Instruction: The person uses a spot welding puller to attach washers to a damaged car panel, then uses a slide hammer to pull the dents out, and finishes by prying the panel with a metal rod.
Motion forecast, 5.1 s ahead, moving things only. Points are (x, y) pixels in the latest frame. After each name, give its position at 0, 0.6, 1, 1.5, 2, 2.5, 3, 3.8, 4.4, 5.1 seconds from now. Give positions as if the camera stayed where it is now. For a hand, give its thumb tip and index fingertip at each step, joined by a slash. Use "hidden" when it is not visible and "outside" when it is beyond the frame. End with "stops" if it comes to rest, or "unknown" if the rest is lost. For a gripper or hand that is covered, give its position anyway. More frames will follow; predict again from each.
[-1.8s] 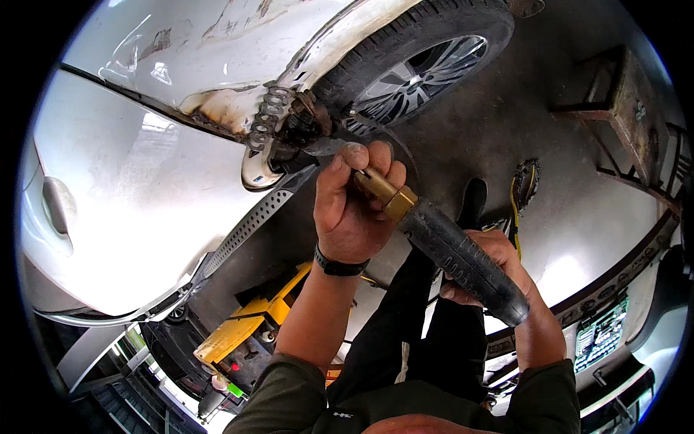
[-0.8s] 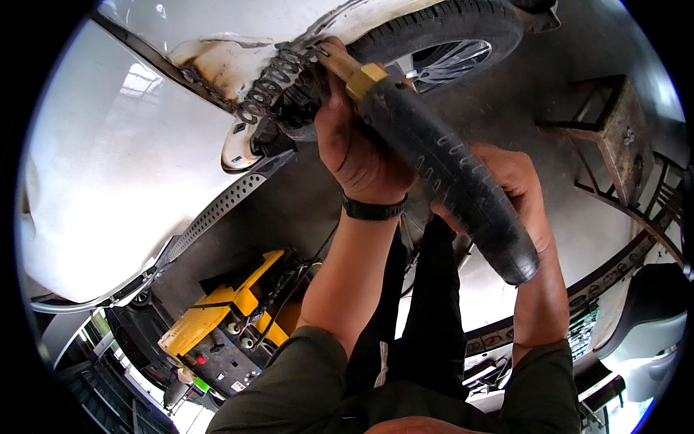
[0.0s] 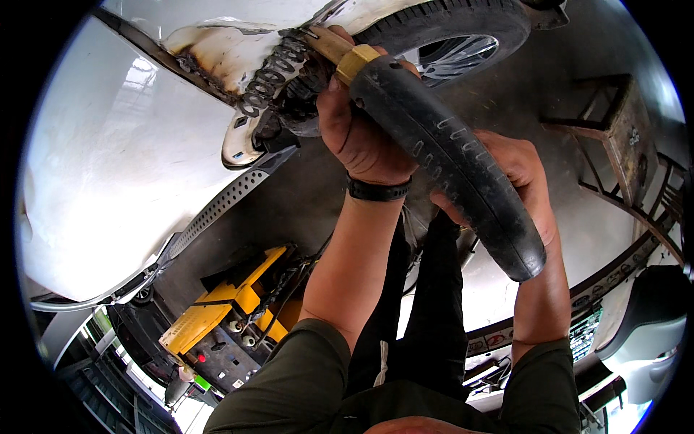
black spot welding gun with brass tip: (434, 146) (424, 151) (417, 158) (452, 189) (470, 214) (457, 191) (444, 160) (440, 151) (442, 166) (476, 224)
metal washer: hidden hidden hidden (384, 195) (371, 93) (382, 59) (333, 28) (328, 30) (322, 29) (322, 29)
metal washer: hidden hidden hidden hidden hidden hidden hidden hidden (385, 173) (373, 108)
left hand: (319, 93)/(338, 29) (314, 94)/(343, 28) (325, 113)/(370, 68) (379, 195)/(390, 174) (359, 93)/(382, 82) (349, 53)/(397, 40) (334, 42)/(371, 12) (323, 72)/(372, 28) (385, 177)/(392, 157) (366, 87)/(363, 69)
right hand: (452, 217)/(442, 164) (444, 212)/(436, 165) (436, 220)/(432, 173) (464, 242)/(456, 190) (462, 264)/(473, 249) (468, 237)/(468, 207) (462, 214)/(453, 170) (462, 212)/(452, 163) (463, 214)/(458, 174) (467, 284)/(473, 254)

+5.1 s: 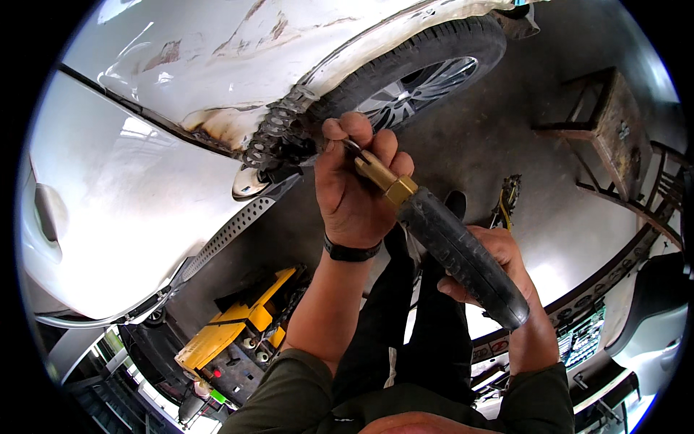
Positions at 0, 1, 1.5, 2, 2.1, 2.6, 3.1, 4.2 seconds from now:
black spot welding gun with brass tip: (450, 241) (429, 193) (412, 188) (408, 187) (409, 186) (440, 214) (449, 235) (451, 239)
metal washer: (355, 149) (337, 90) (311, 84) stops
left hand: (339, 143)/(333, 133) (329, 108)/(355, 79) (322, 112)/(330, 74) (319, 112)/(328, 72) (320, 115)/(331, 73) (360, 159)/(375, 124) (383, 165)/(397, 155) (366, 129)/(372, 133)
right hand: (445, 293)/(449, 267) (442, 237)/(438, 207) (428, 234)/(420, 198) (430, 233)/(423, 194) (431, 233)/(424, 194) (453, 260)/(446, 224) (453, 270)/(451, 246) (455, 276)/(451, 251)

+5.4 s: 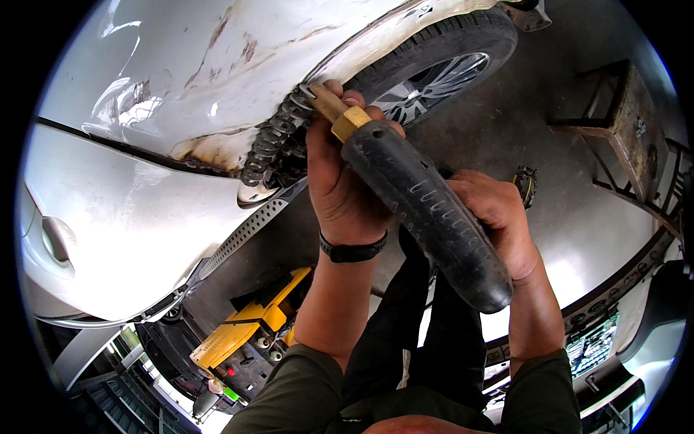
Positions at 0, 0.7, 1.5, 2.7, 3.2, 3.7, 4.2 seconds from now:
black spot welding gun with brass tip: (414, 197) (409, 203) (479, 250) (464, 257) (464, 255) (451, 221) (431, 197)
metal washer: hidden hidden (392, 148) (399, 169) (398, 164) (370, 109) (319, 82)
left hand: (314, 123)/(331, 89) (302, 123)/(327, 89) (376, 143)/(393, 101) (388, 162)/(400, 159) (386, 161)/(401, 157) (350, 107)/(383, 97) (320, 104)/(336, 72)
right hand: (437, 241)/(427, 197) (435, 249)/(433, 206) (466, 296)/(474, 277) (462, 298)/(461, 274) (458, 298)/(461, 273) (461, 266)/(455, 234) (453, 246)/(446, 201)

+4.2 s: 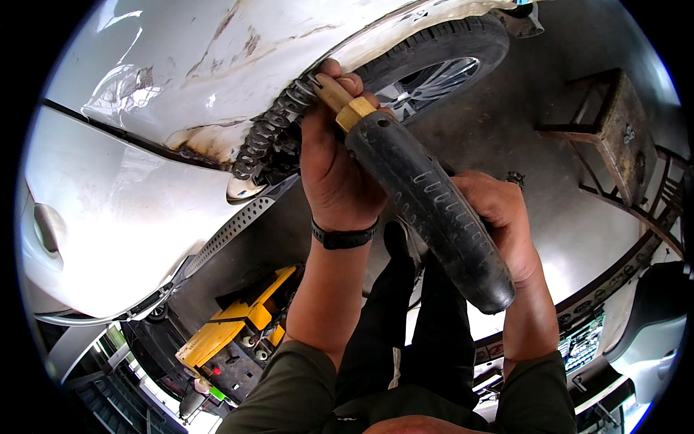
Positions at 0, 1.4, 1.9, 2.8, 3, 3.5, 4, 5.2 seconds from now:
black spot welding gun with brass tip: (418, 195) (414, 194) (454, 220) (456, 253) (459, 248) (444, 205) (425, 187) (418, 197)
metal washer: hidden hidden (388, 156) (383, 161) (376, 140) (357, 91) (324, 69) (322, 71)
left hand: (313, 102)/(330, 71) (318, 98)/(333, 64) (375, 160)/(390, 130) (369, 154)/(372, 155) (378, 152)/(394, 161) (341, 99)/(381, 77) (334, 98)/(355, 51) (325, 103)/(363, 57)
right hand: (438, 242)/(432, 199) (435, 233)/(434, 198) (454, 261)/(457, 238) (441, 298)/(446, 278) (442, 293)/(449, 273) (450, 252)/(445, 217) (444, 234)/(438, 193) (439, 246)/(436, 193)

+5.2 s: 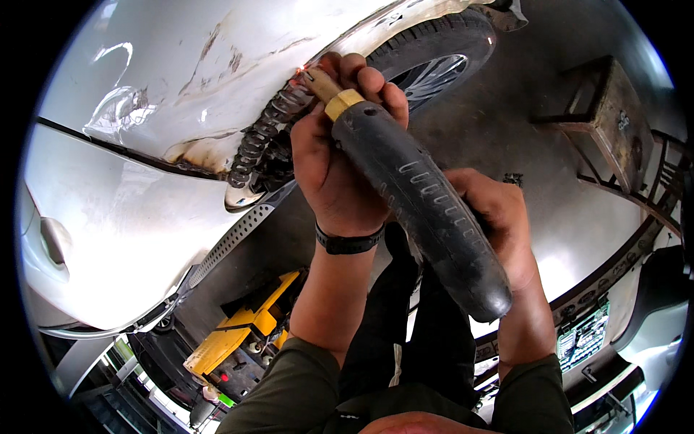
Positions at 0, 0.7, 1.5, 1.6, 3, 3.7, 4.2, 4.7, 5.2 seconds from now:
black spot welding gun with brass tip: (410, 193) hidden (645, 133) (640, 131) hidden (630, 161) stops
long green-handled screwdriver: hidden hidden hidden hidden hidden (325, 251) (254, 221) (244, 228) (246, 221)
short metal rod: hidden hidden hidden hidden (418, 240) (343, 219) hidden hidden hidden
left hand: (312, 106)/(346, 59) (386, 271)/(393, 272) (451, 255)/(453, 258) (450, 253)/(451, 257) (344, 268)/(348, 268) (338, 263)/(330, 248) (252, 252)/(247, 241) (239, 264)/(235, 251) (230, 251)/(236, 247)
right hand: (432, 241)/(428, 188) (567, 255)/(572, 229) (631, 148)/(634, 140) (626, 151)/(631, 142) (416, 236)/(417, 233) (336, 230)/(340, 229) (239, 216)/(247, 218) (233, 212)/(247, 223) (239, 196)/(253, 206)

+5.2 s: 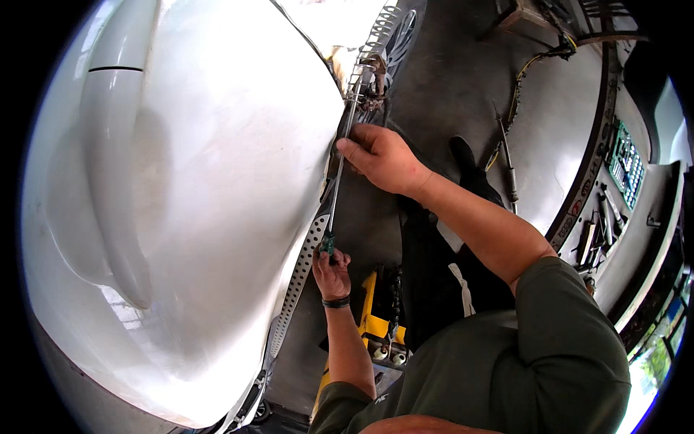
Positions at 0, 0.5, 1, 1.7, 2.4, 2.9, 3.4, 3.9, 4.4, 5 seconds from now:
long green-handled screwdriver: (336, 195) (335, 179) (331, 178) (331, 177) (332, 169) (331, 165) (333, 164) (338, 146) (344, 130) (342, 128)
left hand: (323, 252)/(326, 247) (314, 243)/(322, 247) (316, 237)/(317, 240) (304, 237)/(319, 242) (310, 235)/(316, 230) (315, 229)/(309, 222) (317, 223)/(313, 218) (308, 198)/(329, 193) (322, 186)/(329, 191) (318, 187)/(336, 190)
right hand: (340, 145)/(350, 156) (346, 146)/(353, 153) (339, 147)/(345, 157) (339, 135)/(348, 149) (340, 131)/(346, 142) (343, 123)/(348, 134) (343, 122)/(346, 135) (345, 133)/(346, 136) (354, 125)/(350, 129) (478, 118)/(478, 122)

